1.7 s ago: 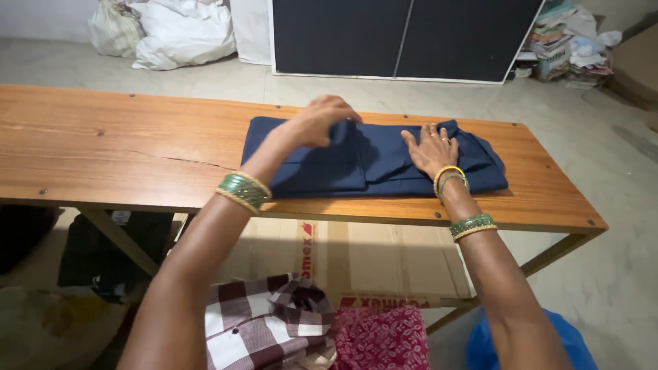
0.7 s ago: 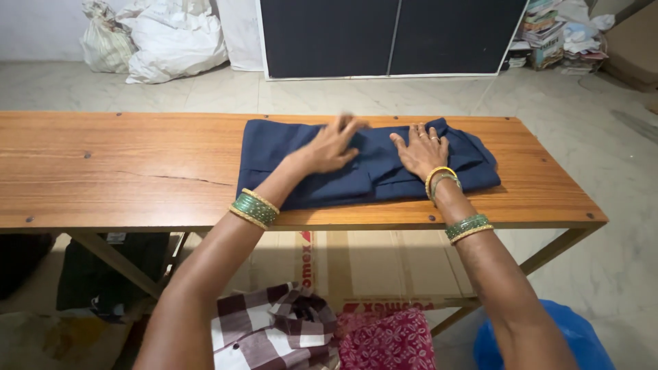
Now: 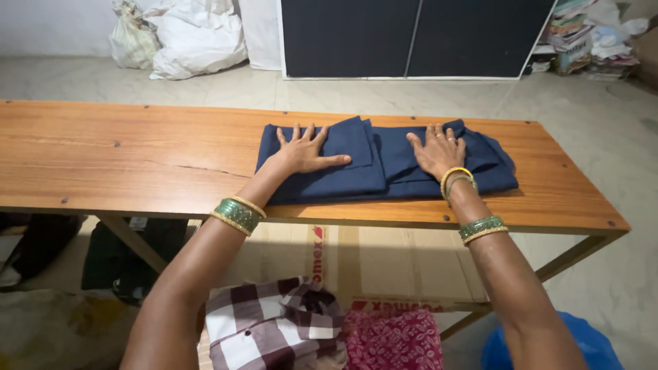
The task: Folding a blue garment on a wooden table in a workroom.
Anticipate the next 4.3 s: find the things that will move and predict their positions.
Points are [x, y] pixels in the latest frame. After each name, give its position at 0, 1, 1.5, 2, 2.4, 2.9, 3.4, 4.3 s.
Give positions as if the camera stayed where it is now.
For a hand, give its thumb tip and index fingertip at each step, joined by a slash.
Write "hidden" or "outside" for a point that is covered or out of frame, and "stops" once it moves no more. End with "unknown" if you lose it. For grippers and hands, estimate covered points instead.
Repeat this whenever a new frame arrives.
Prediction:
navy blue shirt: [385, 161] [379, 158] [369, 179] [414, 162] [397, 175] [387, 190] [418, 185] [359, 154]
left hand: [346, 165]/[324, 127] [272, 147]/[270, 130] [311, 128]/[315, 137] [442, 125]/[439, 120] [370, 142]/[360, 122] [375, 142]/[374, 127] [414, 133]/[414, 115] [287, 184]/[290, 165]
right hand: [409, 135]/[431, 123] [339, 218]/[353, 155] [345, 244]/[338, 211] [397, 214]/[406, 198] [414, 236]/[432, 246] [420, 161]/[434, 150] [453, 153]/[461, 157] [434, 165]/[428, 161]

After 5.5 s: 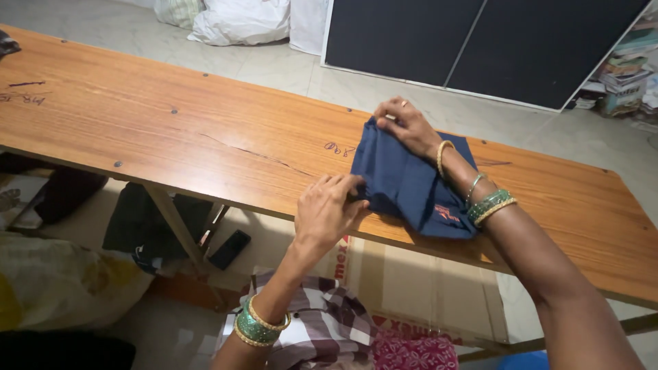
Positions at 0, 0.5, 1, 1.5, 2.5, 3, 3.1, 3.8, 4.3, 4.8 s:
navy blue shirt: [411, 180] [405, 172] [417, 179] [408, 164] [422, 168] [424, 167] [422, 165] [413, 171] [414, 174] [410, 168]
left hand: [369, 206]/[361, 181] [366, 199]/[362, 167] [360, 203]/[364, 197] [341, 169]/[352, 167] [368, 204]/[377, 185] [371, 199]/[371, 190] [369, 197]/[367, 189] [377, 203]/[371, 200] [345, 137]/[365, 135] [340, 134]/[351, 133]
right hand: [375, 125]/[376, 122] [370, 108]/[368, 109] [449, 141]/[451, 134] [457, 156]/[450, 139] [472, 187]/[469, 197] [489, 176]/[478, 191] [484, 180]/[482, 195] [466, 194]/[478, 181] [480, 185]/[481, 173] [387, 237]/[381, 193]

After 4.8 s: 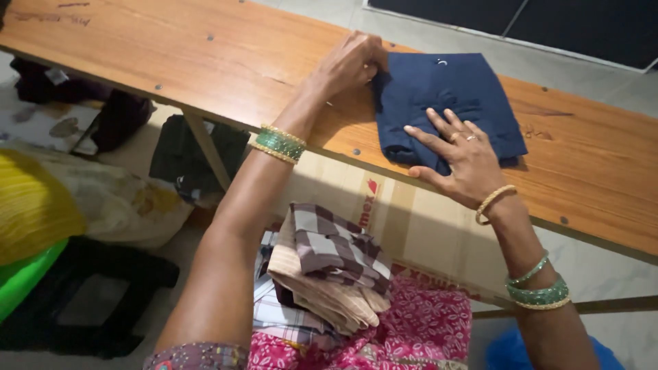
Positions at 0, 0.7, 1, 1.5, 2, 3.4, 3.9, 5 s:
navy blue shirt: [444, 106] [432, 112] [428, 114] [423, 116] [418, 118] [421, 112] [416, 117] [431, 116]
left hand: [373, 68]/[384, 68] [378, 78]/[372, 64] [373, 78]/[367, 71] [364, 78]/[377, 64] [384, 119]/[384, 53] [380, 103]/[380, 36] [406, 66]/[416, 49] [409, 84]/[414, 63]
right hand: [410, 173]/[409, 129] [473, 117]/[482, 90] [463, 142]/[485, 106] [456, 84]/[476, 61] [417, 80]/[438, 59] [428, 74]/[432, 55] [397, 102]/[399, 86] [375, 150]/[379, 121]

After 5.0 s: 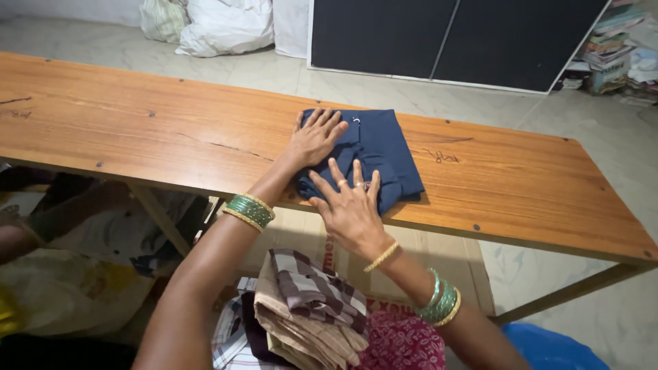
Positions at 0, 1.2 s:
left hand: [338, 133]/[341, 115] [352, 145]/[325, 106]
right hand: [311, 200]/[311, 172] [362, 138]/[394, 125]

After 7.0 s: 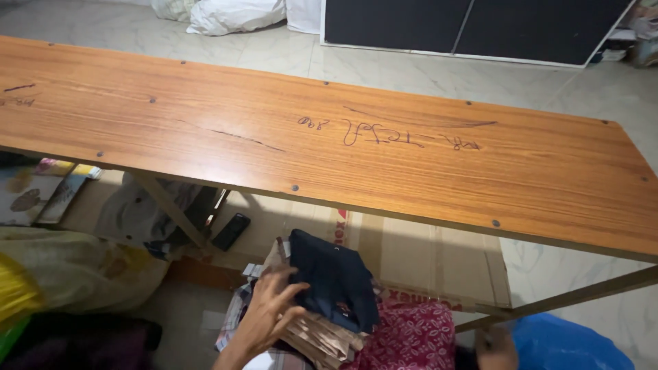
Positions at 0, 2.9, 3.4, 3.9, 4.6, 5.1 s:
royal blue garment: hidden hidden hidden hidden [543, 314] [611, 306]

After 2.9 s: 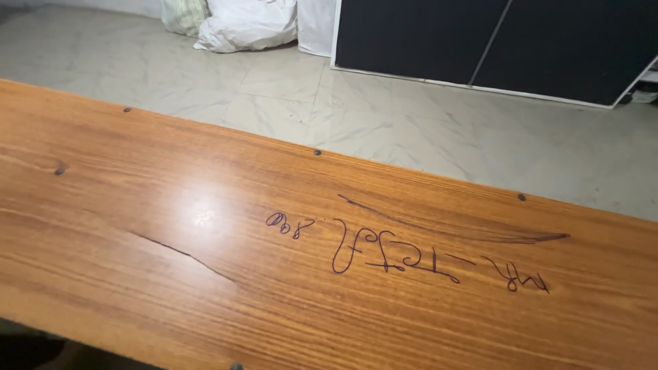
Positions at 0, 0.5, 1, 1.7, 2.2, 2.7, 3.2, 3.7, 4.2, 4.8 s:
royal blue garment: hidden hidden hidden outside outside outside [438, 265] [438, 257] [442, 230] [450, 258]

